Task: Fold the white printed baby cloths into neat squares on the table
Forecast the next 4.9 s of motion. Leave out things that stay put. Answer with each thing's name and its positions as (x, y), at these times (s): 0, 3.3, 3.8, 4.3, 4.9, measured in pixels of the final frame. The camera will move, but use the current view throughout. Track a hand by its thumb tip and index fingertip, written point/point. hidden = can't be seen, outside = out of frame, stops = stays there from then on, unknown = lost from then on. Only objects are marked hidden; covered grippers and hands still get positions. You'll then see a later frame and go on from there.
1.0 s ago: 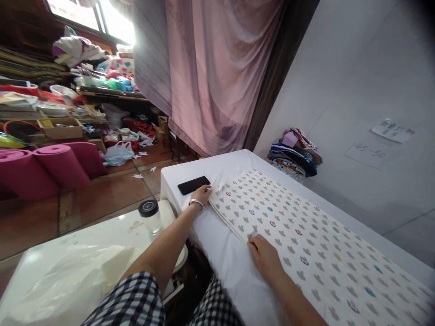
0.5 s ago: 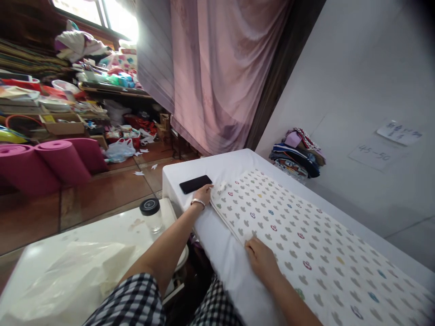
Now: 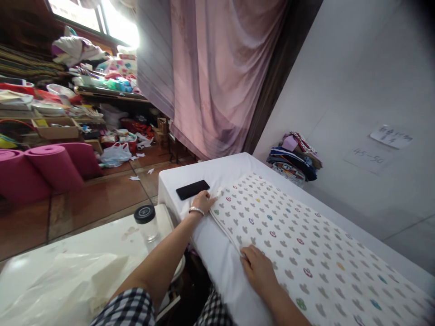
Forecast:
white mushroom-print baby cloth: (306, 240) hidden hidden (345, 284) outside

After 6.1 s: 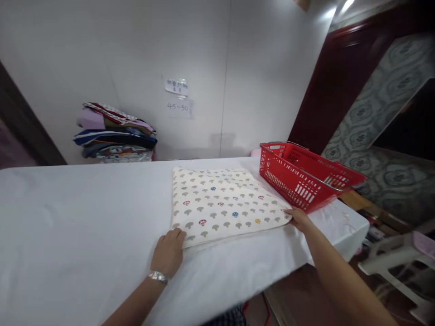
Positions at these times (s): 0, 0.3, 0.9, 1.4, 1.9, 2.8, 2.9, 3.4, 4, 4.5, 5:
white mushroom-print baby cloth: (221, 201) (220, 203) (219, 204) (217, 202) (202, 247) (152, 170) (154, 208) (149, 229) (149, 235) (156, 225) (156, 218)
left hand: (175, 247)/(187, 237) (176, 249)/(183, 244) (176, 252)/(175, 245) (146, 235)/(143, 228) unknown
right hand: (282, 211)/(283, 208) (285, 202)/(285, 201) (285, 215)/(290, 218) (284, 205)/(286, 200) (280, 209)/(280, 197) (223, 164)/(222, 161) (219, 204)/(220, 202) (232, 233)/(231, 231) (223, 221)/(223, 224) (214, 182)/(212, 182) (208, 175)/(208, 171)

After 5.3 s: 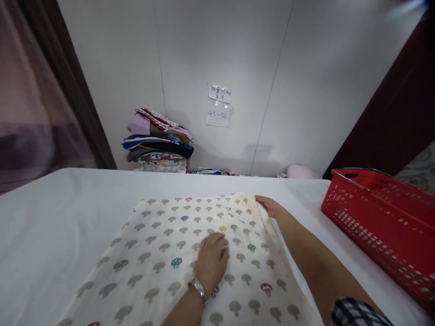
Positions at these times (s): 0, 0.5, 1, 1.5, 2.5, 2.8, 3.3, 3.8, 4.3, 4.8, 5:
white mushroom-print baby cloth: (190, 258) (191, 256) (191, 257) (192, 259) (198, 260) (192, 273) (182, 308) (181, 325) (182, 316) (181, 306) (181, 303)
left hand: (225, 250)/(230, 247) (224, 250)/(230, 246) (225, 250)/(230, 246) (225, 248)/(230, 246) (207, 234)/(206, 221) (234, 290)/(234, 268) outside outside outside (279, 284)/(279, 288) (288, 265)/(283, 269)

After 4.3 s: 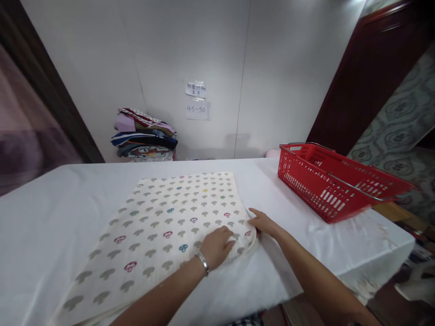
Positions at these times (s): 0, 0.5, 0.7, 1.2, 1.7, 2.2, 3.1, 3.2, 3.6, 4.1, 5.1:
white mushroom-print baby cloth: (171, 226) (171, 223) (170, 223) (175, 219) stops
left hand: (233, 242)/(235, 239) (231, 211)/(232, 214) (240, 204)/(238, 207) (235, 202)/(233, 205) (234, 201)/(232, 204) (234, 200)/(232, 203) (234, 198)/(229, 201) (234, 199)/(229, 202) (233, 199)/(229, 202) (235, 199)/(230, 202) (235, 201)/(235, 201)
right hand: (249, 221)/(249, 208) (241, 220)/(235, 204) (241, 221)/(235, 203) (244, 204)/(241, 200) (240, 199)/(239, 200) (242, 197)/(241, 194) (233, 202)/(228, 196) (237, 201)/(231, 195) (243, 199)/(239, 194) (238, 201)/(234, 196) (246, 192)/(244, 193)

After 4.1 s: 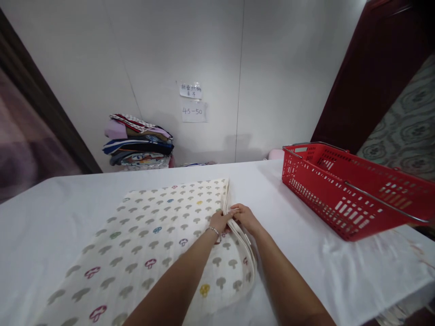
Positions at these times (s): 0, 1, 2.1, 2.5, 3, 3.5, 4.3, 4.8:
white mushroom-print baby cloth: (162, 242) (164, 243) (172, 229) (171, 231) (163, 242) (165, 242) stops
left hand: (233, 214)/(228, 217) (233, 216)/(233, 216) (232, 217)/(232, 219) (232, 218)/(233, 219) (236, 216)/(236, 218) (245, 216)/(237, 212) (242, 214)/(241, 217) (247, 214)/(245, 218)
right hand: (237, 216)/(232, 209) (246, 203)/(244, 204) (236, 185)/(234, 182) (237, 189)/(237, 181) (249, 232)/(248, 216) stops

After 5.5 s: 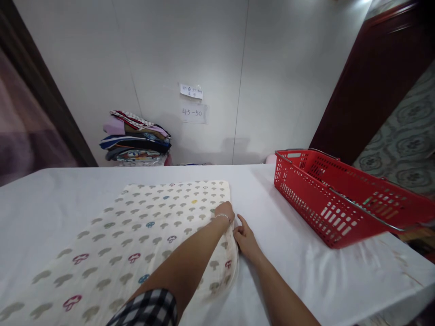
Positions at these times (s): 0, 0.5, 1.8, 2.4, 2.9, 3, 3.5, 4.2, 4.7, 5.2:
white mushroom-print baby cloth: (151, 235) (151, 237) (162, 251) (171, 252) (152, 264) (147, 267) (137, 267) (137, 262) stops
left hand: (231, 212)/(229, 207) (233, 211)/(233, 214) (224, 324)/(230, 296) outside/(186, 321) outside outside outside outside outside/(119, 325) outside
right hand: (234, 232)/(238, 215) (233, 229)/(238, 214) (235, 247)/(241, 226) (237, 247)/(246, 229) (210, 288)/(210, 262) outside/(180, 299) (163, 316)/(159, 311) (163, 314)/(158, 305) outside/(149, 310) (161, 322)/(143, 318)

